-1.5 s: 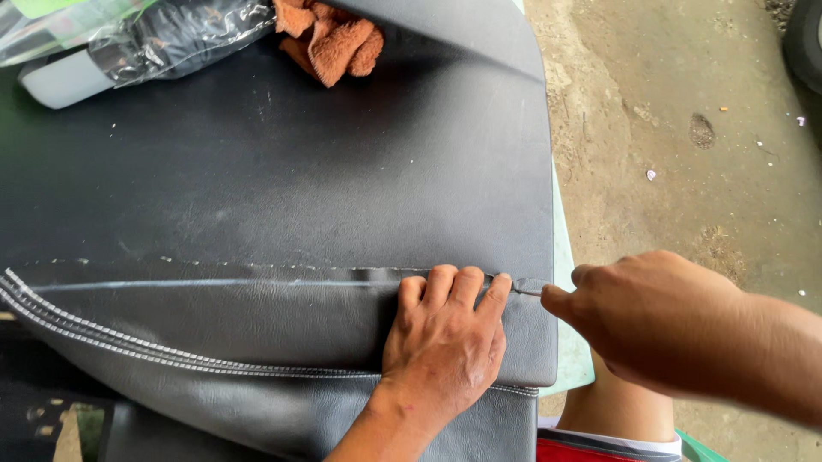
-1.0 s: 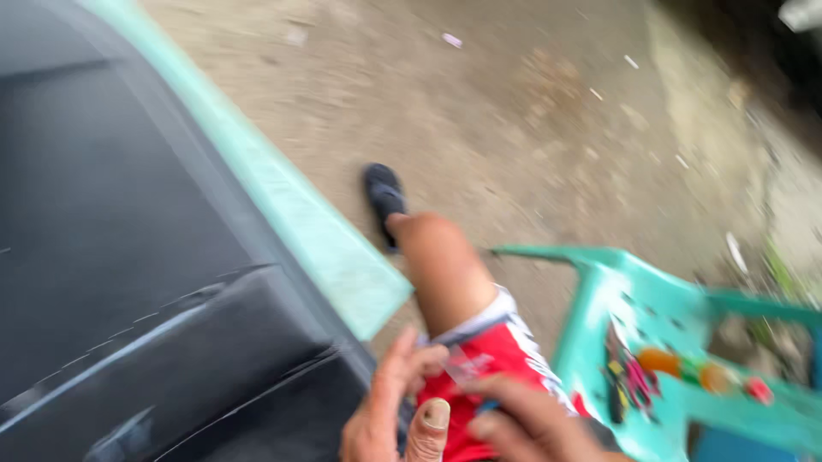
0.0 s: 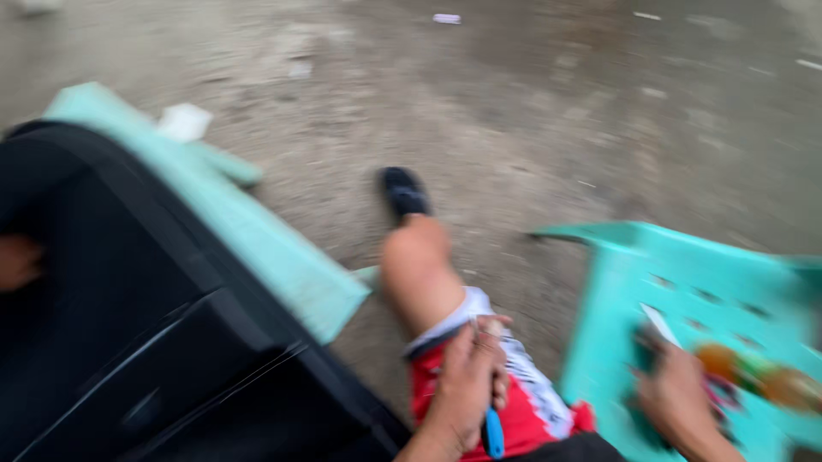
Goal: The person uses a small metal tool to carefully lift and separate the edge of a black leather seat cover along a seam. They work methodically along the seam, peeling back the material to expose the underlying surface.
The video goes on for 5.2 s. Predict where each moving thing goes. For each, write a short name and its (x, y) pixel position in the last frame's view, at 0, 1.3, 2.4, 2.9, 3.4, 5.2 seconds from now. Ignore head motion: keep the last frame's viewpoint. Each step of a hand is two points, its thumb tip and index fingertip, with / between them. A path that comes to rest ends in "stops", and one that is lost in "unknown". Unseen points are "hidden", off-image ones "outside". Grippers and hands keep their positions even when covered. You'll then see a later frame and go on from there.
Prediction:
blue-handled screwdriver: (492, 421) (385, 377) stops
flat metal scraper: (665, 336) (342, 267) (280, 269) (357, 293) (392, 290) (360, 277)
black leather cover with white stitching: (154, 404) (123, 402) (150, 389) (122, 391) (142, 415) (161, 421)
left hand: (489, 329)/(505, 329) (270, 328)/(247, 311) (272, 326)/(272, 321) (260, 317)/(258, 317) (264, 325)/(262, 325) (281, 328)/(271, 329)
right hand: (635, 365)/(643, 328) (334, 286)/(338, 268) (274, 279)/(287, 261) (337, 279)/(334, 271) (354, 283)/(354, 279) (313, 292)/(315, 270)

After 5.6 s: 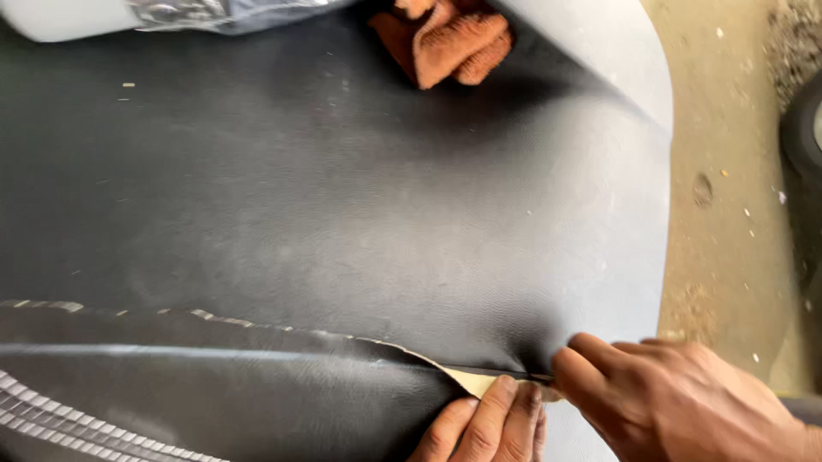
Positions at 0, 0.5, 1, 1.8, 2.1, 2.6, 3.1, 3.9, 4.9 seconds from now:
flat metal scraper: (550, 382) (588, 377) (567, 361) (559, 363) (570, 359) (585, 352) (570, 352) (537, 346) (612, 363)
black leather cover with white stitching: (295, 408) (339, 396) (333, 398) (311, 381) (316, 383) (325, 387) (321, 388) (306, 385) (326, 387)
left hand: (533, 414)/(531, 400) (534, 394)/(541, 377) (537, 396)/(543, 368) (542, 420)/(527, 361) (531, 424)/(526, 373) (539, 422)/(535, 360) (542, 407)/(536, 357) (533, 411)/(520, 364) (544, 425)/(547, 366)
right hand: (589, 397)/(610, 399) (600, 409)/(620, 397) (588, 397)/(616, 394) (562, 391)/(584, 377) (594, 365)/(579, 339) (595, 382)/(622, 376) (589, 388)/(611, 382) (600, 381)/(594, 359) (627, 407)/(636, 376)

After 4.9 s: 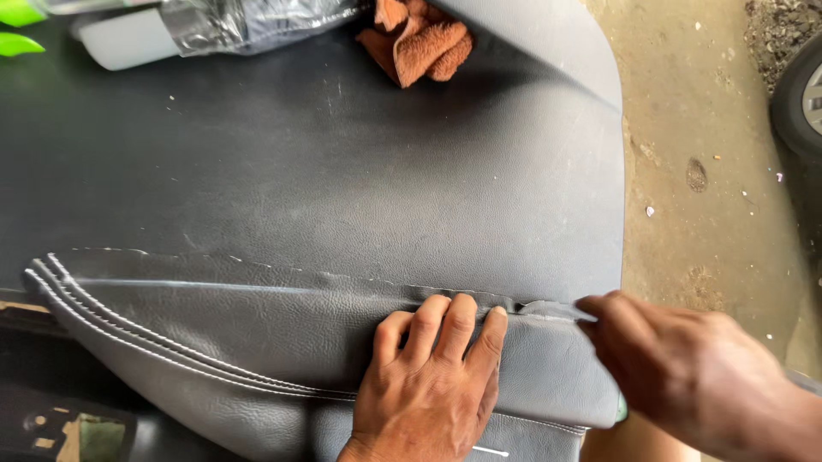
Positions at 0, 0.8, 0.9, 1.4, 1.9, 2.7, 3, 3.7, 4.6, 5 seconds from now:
flat metal scraper: (570, 312) (543, 315) (536, 315) (523, 312) (538, 307) (571, 294) (554, 295) hidden (574, 293) (570, 288)
black leather cover with white stitching: (308, 344) (316, 351) (312, 351) (296, 351) (295, 348) (332, 344) (335, 335) (319, 340) (345, 334) (341, 328)
left hand: (503, 365)/(501, 312) (504, 359)/(500, 313) (506, 357)/(499, 309) (494, 351)/(477, 312) (496, 353)/(478, 308) (512, 346)/(504, 295) (515, 342)/(512, 294) (516, 342)/(498, 297) (530, 340)/(519, 291) (526, 328)/(518, 284)
right hand: (585, 349)/(592, 321) (561, 344)/(579, 331) (550, 342)/(568, 327) (586, 331)/(564, 309) (563, 329)/(573, 318) (584, 314)/(598, 297) (565, 318)/(588, 304) (568, 312)/(564, 293) (582, 315)/(600, 299) (588, 312)/(606, 298)

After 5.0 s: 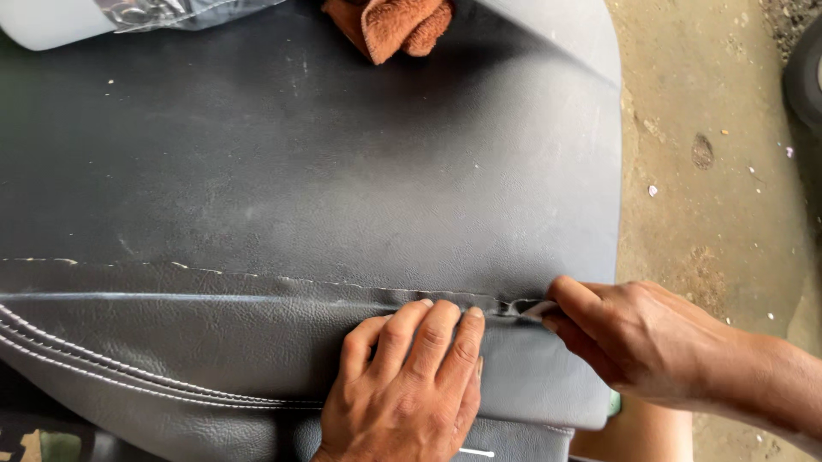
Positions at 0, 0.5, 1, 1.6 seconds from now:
flat metal scraper: (541, 309) (542, 304) (530, 315) (519, 330)
black leather cover with white stitching: (276, 354) (279, 353) (265, 354) (291, 385)
left hand: (480, 361)/(474, 313) (480, 350)/(472, 307) (485, 362)/(475, 309) (486, 408)/(481, 351)
right hand: (556, 338)/(577, 323) (550, 330)/(567, 316) (566, 342)/(570, 327) (580, 362)/(551, 333)

